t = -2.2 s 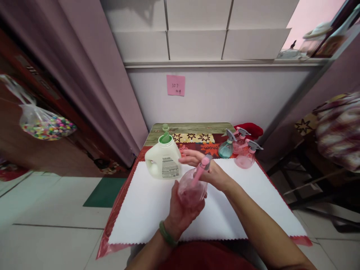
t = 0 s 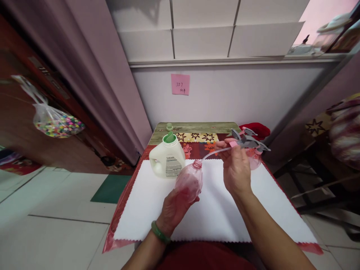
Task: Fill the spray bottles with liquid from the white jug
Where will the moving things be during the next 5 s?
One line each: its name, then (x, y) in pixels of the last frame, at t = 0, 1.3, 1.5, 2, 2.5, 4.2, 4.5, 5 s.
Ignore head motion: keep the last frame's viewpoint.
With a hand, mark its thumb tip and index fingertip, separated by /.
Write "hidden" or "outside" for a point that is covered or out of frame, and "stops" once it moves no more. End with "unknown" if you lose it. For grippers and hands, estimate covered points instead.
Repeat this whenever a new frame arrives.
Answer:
pink translucent spray bottle: (189, 181) (144, 139) (144, 138) (146, 132) (150, 129) (145, 139) (153, 167) (183, 179)
grey and pink spray head with tube: (243, 143) (273, 170) (274, 170) (274, 169) (275, 169) (273, 170) (269, 153) (254, 142)
left hand: (181, 187)/(190, 178) (135, 130)/(142, 133) (137, 129)/(142, 132) (141, 122)/(144, 126) (149, 119)/(149, 120) (134, 131)/(138, 137) (141, 166)/(154, 164) (169, 174)/(182, 176)
right hand: (238, 143)/(227, 142) (270, 166)/(258, 166) (270, 165)/(258, 166) (272, 165)/(258, 166) (272, 164)/(258, 165) (268, 166)/(258, 167) (271, 149)/(250, 149) (253, 141)/(236, 138)

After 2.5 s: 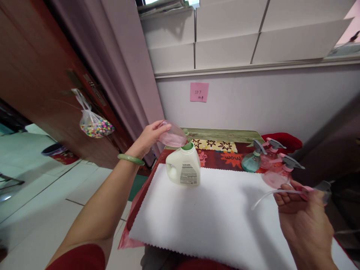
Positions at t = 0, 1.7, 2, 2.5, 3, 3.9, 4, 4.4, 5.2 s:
pink translucent spray bottle: (173, 136) (167, 144) (174, 172) (200, 186) (210, 186) (213, 190) (212, 188) (214, 189) (213, 193)
grey and pink spray head with tube: (317, 194) (314, 194) (310, 174) (289, 158) (241, 163) (239, 168) stops
left hand: (171, 125)/(171, 126) (157, 135)/(160, 142) (160, 169)/(172, 168) (186, 180)/(199, 184) (196, 178)/(208, 177) (212, 188)/(208, 185) (222, 201)/(198, 182) (193, 190)/(192, 173) (221, 208)/(206, 178)
right hand: (312, 186)/(292, 184) (306, 187)/(291, 187) (313, 169)/(281, 164) (289, 158)/(265, 151) (234, 170)/(221, 165) (233, 169)/(223, 170) (234, 167)/(224, 169) (237, 170)/(227, 170) (234, 175)/(225, 171)

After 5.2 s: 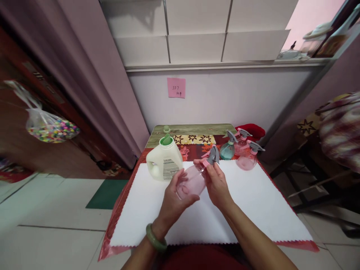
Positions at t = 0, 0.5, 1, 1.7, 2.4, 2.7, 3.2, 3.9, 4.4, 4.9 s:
pink translucent spray bottle: (191, 183) (194, 207) (193, 200) (195, 185) (195, 189) (196, 187) (198, 186) (196, 186) (196, 186) (194, 185)
grey and pink spray head with tube: (212, 157) (214, 167) (217, 165) (223, 161) (225, 164) (226, 162) (223, 159) (227, 163) (222, 161) (223, 162)
left hand: (198, 195)/(185, 171) (184, 192)/(201, 197) (180, 180)/(208, 209) (199, 197)/(183, 176) (179, 177)/(201, 200) (180, 178)/(198, 192) (196, 196)/(189, 181) (180, 177)/(197, 182) (198, 202)/(195, 194) (189, 186)/(185, 176)
right hand: (208, 164)/(200, 161) (214, 171)/(197, 169) (218, 168)/(206, 171) (219, 162)/(210, 162) (227, 166)/(212, 167) (221, 163)/(211, 163) (220, 158)/(209, 162) (219, 164)/(211, 164) (216, 160)/(208, 164) (216, 164)/(208, 165)

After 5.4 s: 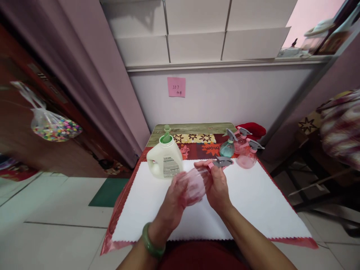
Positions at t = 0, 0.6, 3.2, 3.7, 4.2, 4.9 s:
grey and pink spray head with tube: (221, 163) (209, 165) hidden hidden hidden hidden
pink translucent spray bottle: (247, 158) (247, 158) hidden hidden (222, 182) (200, 206)
grey spray head with pink trigger and tube: (255, 146) (255, 146) hidden hidden (243, 164) (218, 193)
left hand: (187, 183)/(185, 172) (197, 199)/(183, 174) unknown
right hand: (214, 164)/(205, 165) (197, 172)/(194, 168) unknown

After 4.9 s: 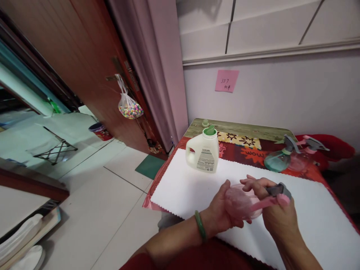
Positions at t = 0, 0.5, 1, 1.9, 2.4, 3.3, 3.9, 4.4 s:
pink translucent spray bottle: (243, 202) (234, 194) (233, 199) (224, 175) (217, 173) (206, 174) (183, 140) (188, 128)
grey spray head with pink trigger and tube: (276, 197) (295, 199) (273, 189) (259, 155) (250, 154) (318, 147) (345, 201) outside
left hand: (226, 178)/(254, 191) (230, 204)/(227, 179) (217, 176)/(244, 191) (221, 180)/(222, 164) (215, 179)/(214, 161) (193, 165)/(209, 170) (172, 134)/(182, 135) (180, 118)/(187, 125)
right hand: (249, 182)/(250, 192) (259, 172)/(257, 187) (240, 176)/(241, 194) (241, 140)/(232, 156) (230, 138)/(224, 154) (320, 118)/(284, 145) (328, 176)/(314, 187) (339, 192)/(326, 203)

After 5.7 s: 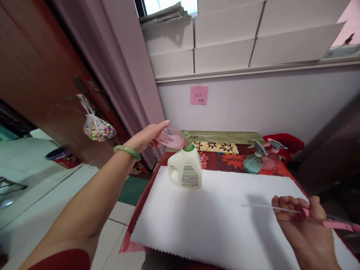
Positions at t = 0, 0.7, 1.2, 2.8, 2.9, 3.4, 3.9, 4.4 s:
pink translucent spray bottle: (170, 137) (176, 134) (179, 132) (159, 151) (157, 163) (190, 193) (192, 193) (207, 197)
grey spray head with pink trigger and tube: (332, 222) (335, 224) (335, 223) hidden (329, 208) (327, 190) (316, 191) (264, 185)
left hand: (170, 121)/(166, 134) (182, 121)/(169, 127) (188, 122)/(175, 122) (147, 147)/(159, 151) (146, 163)/(159, 160) (176, 188)/(191, 190) (178, 189)/(192, 191) (190, 190)/(203, 195)

